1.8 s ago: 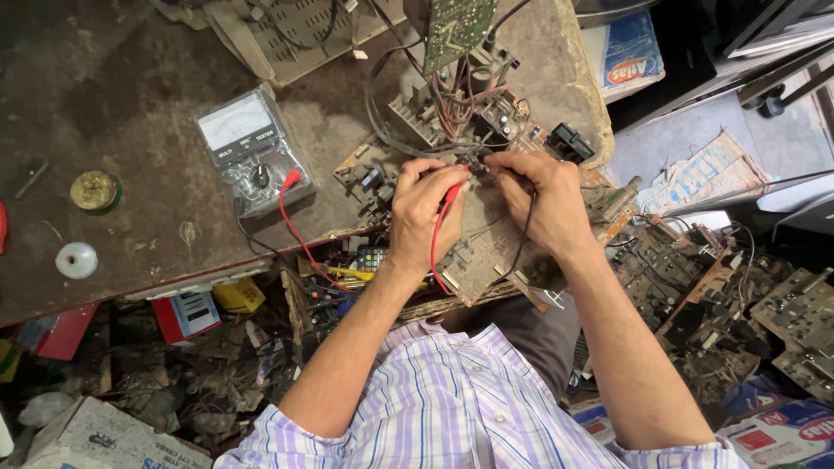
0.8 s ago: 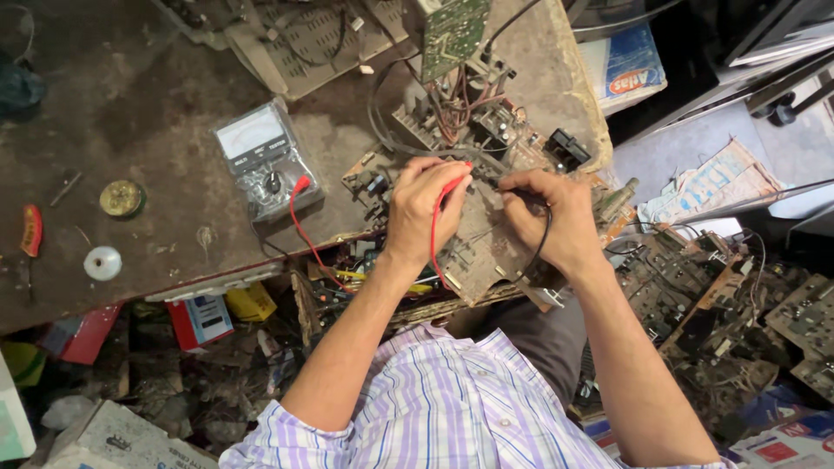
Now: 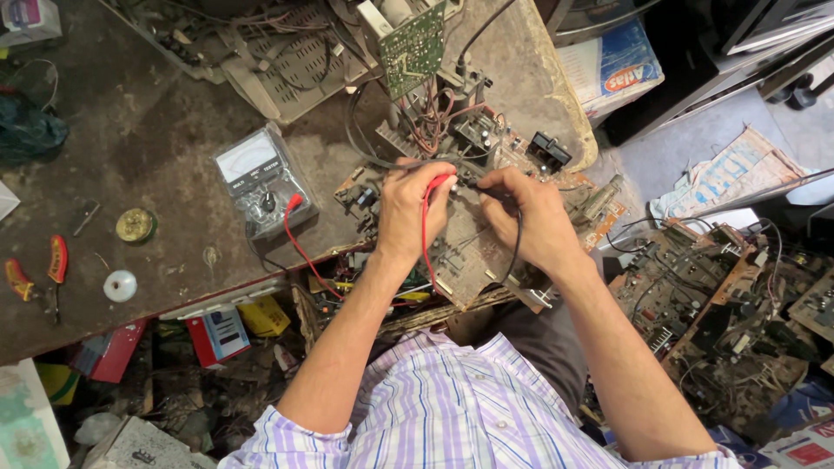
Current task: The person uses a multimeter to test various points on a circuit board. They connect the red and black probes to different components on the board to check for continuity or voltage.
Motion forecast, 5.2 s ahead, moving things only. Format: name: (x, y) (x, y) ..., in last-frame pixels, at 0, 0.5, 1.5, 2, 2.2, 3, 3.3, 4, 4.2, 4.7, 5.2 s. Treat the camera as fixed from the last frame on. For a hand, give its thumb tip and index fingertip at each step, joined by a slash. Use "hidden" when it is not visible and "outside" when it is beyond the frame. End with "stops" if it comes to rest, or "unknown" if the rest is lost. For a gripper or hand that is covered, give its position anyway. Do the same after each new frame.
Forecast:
red multimeter probe: (439, 180) (438, 180) (424, 184) (423, 244) (414, 247) (399, 245) (398, 262) (430, 268) (444, 274) (418, 262) (424, 261)
black multimeter probe: (496, 194) (486, 200) (520, 198) (618, 267) (605, 255) (567, 277) (623, 272) (652, 258) (670, 191) (565, 248) (547, 238)
large dusty circuit board: (480, 189) (480, 189) (480, 189) (480, 189) (480, 189) (480, 189) (480, 189) (502, 167) (514, 155) (503, 151) (503, 151)
left hand: (451, 180)/(450, 170) (452, 180)/(448, 170) (434, 187)/(428, 178) (425, 248)/(421, 240) (421, 249)/(418, 239) (409, 248)/(409, 237) (408, 265)/(406, 255) (440, 271)/(440, 263) (455, 277)/(451, 267) (434, 264)/(421, 249) (436, 267)/(425, 252)
right hand: (487, 202)/(487, 185) (480, 207)/(467, 185) (510, 208)/(509, 186) (612, 273)/(627, 265) (600, 260)/(616, 256) (565, 277)/(573, 270) (590, 283)/(607, 270) (597, 252)/(641, 232) (615, 206)/(661, 185) (560, 257)/(572, 240) (537, 231)/(539, 225)

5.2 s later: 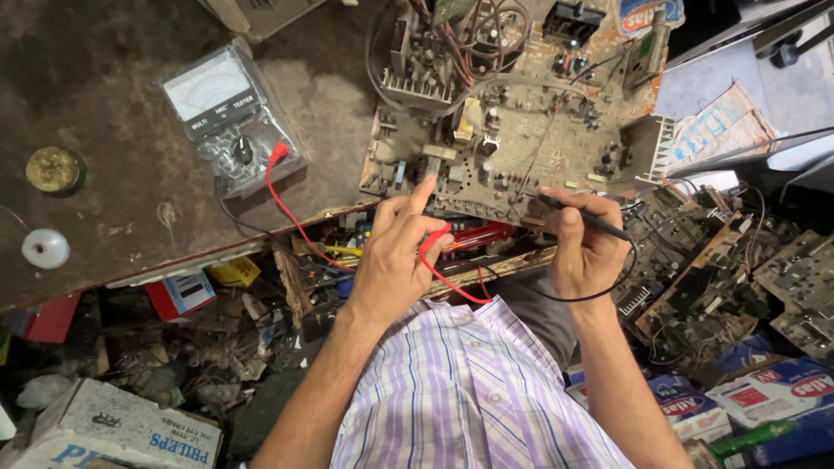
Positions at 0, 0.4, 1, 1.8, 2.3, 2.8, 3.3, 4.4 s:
black multimeter probe: (576, 215) (562, 207) (557, 203) (547, 199) (540, 195) (550, 192) (580, 216) (571, 199)
right hand: (567, 207)/(567, 198) (549, 204)/(552, 195) (544, 202)/(546, 192) (531, 199)/(532, 187) (523, 197)/(524, 185) (538, 193)/(540, 181) (569, 212)/(571, 208) (557, 193)/(557, 193)

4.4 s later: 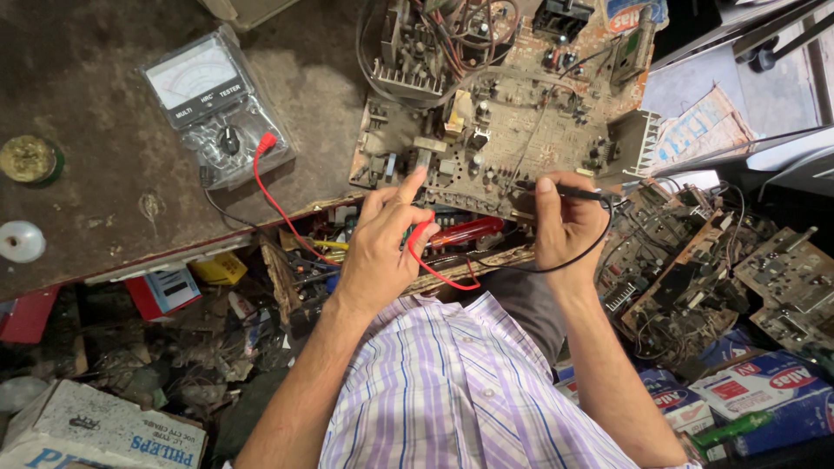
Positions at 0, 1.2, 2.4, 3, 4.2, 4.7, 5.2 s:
red multimeter probe: (421, 228) (422, 227) (430, 232) (327, 156) (316, 147) stops
black multimeter probe: (560, 189) (584, 198) (595, 329) (554, 213) (534, 205) stops
left hand: (436, 229)/(424, 217) (437, 229)/(424, 215) (443, 236)/(436, 223) (343, 154)/(337, 145) (328, 145)/(330, 140) stops
right hand: (546, 183)/(547, 184) (566, 189)/(565, 187) (593, 312)/(606, 317) (505, 220)/(523, 218) (490, 215)/(503, 214) (481, 214)/(502, 214) (468, 216)/(496, 214)

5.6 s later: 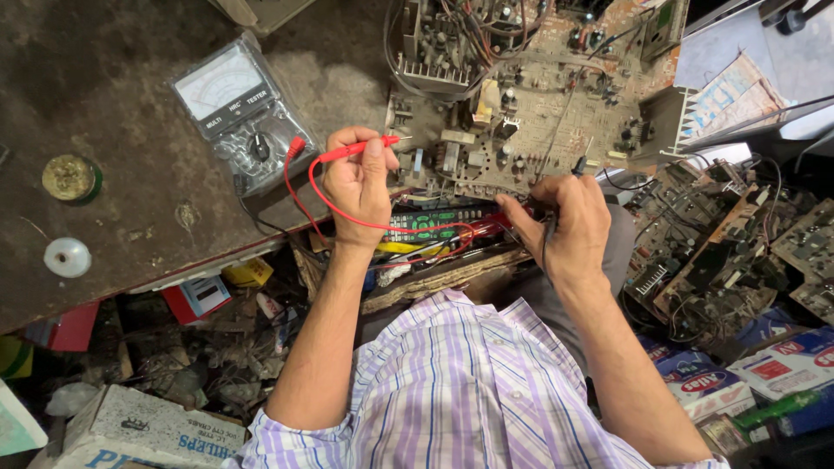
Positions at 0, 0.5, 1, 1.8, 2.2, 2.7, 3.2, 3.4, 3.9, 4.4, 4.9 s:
black multimeter probe: (573, 180) (565, 174) (562, 172) (567, 167) (571, 169) (576, 168) (582, 171) (585, 174) (589, 174) stops
left hand: (376, 144)/(376, 138) (371, 143)/(371, 137) (365, 141)/(366, 130) (366, 133)/(369, 125) (367, 133)/(370, 124) (367, 130)/(370, 122) (368, 130)/(371, 121) (370, 130)/(372, 121) stops
right hand: (503, 201)/(542, 196) (492, 199)/(536, 194) (487, 197)/(530, 188) (492, 192)/(532, 180) (503, 194)/(537, 184) (512, 194)/(542, 184) (521, 192)/(547, 187) (533, 194)/(552, 188) (536, 190)/(556, 185) (542, 194)/(559, 184) (544, 194)/(560, 187)

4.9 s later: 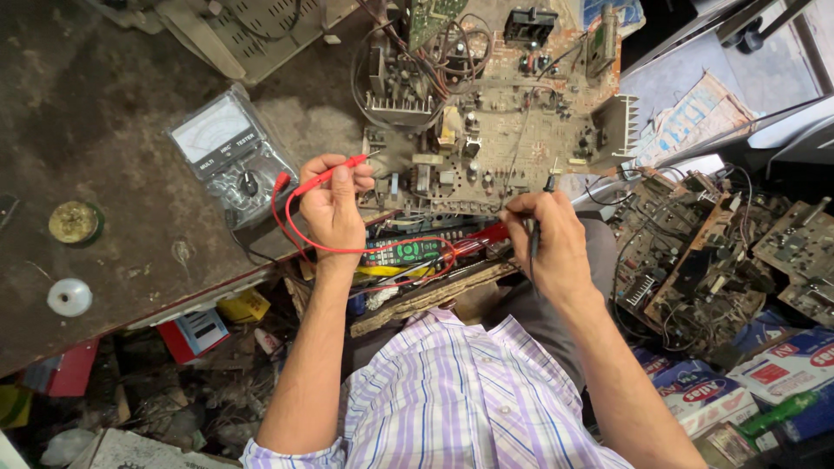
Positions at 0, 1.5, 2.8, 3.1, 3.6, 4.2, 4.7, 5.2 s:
black multimeter probe: (545, 197) (533, 181) (530, 184) (533, 188) stops
right hand: (503, 217)/(516, 209) (462, 212)/(504, 194) (474, 211)/(501, 198) (480, 211)/(502, 201) (491, 209)/(505, 201) (506, 213)/(510, 201) stops

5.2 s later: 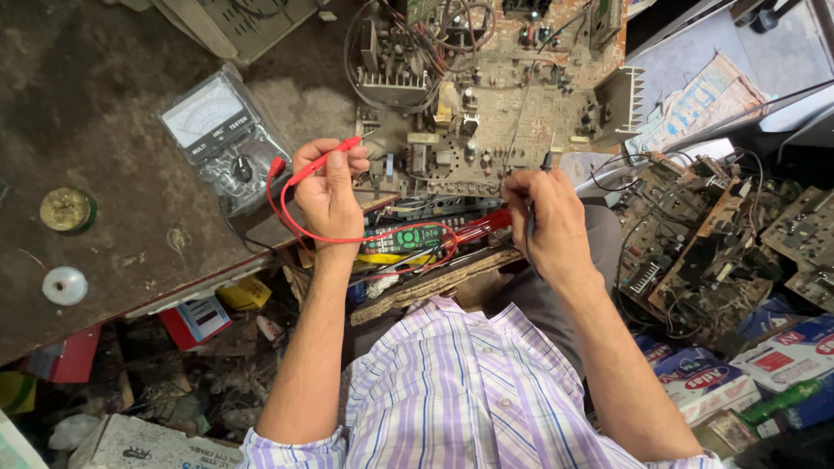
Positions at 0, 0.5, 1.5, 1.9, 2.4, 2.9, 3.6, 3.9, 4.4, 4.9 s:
red multimeter probe: (331, 154) (334, 155) (364, 170) stops
black multimeter probe: (542, 175) (595, 258) (593, 192) (586, 160) (587, 156) (601, 173) (556, 214) (542, 208) (496, 182) (574, 217)
left hand: (338, 153)/(337, 143) (342, 149)/(344, 142) (371, 166)/(375, 161) stops
right hand: (512, 197)/(513, 184) (572, 260)/(564, 248) (555, 197)/(578, 174) (514, 179)/(570, 140) (525, 175)/(574, 137) (557, 188)/(588, 158) (545, 208)/(555, 198) (531, 205)/(539, 197) (495, 185)/(501, 170) (544, 217)/(551, 208)

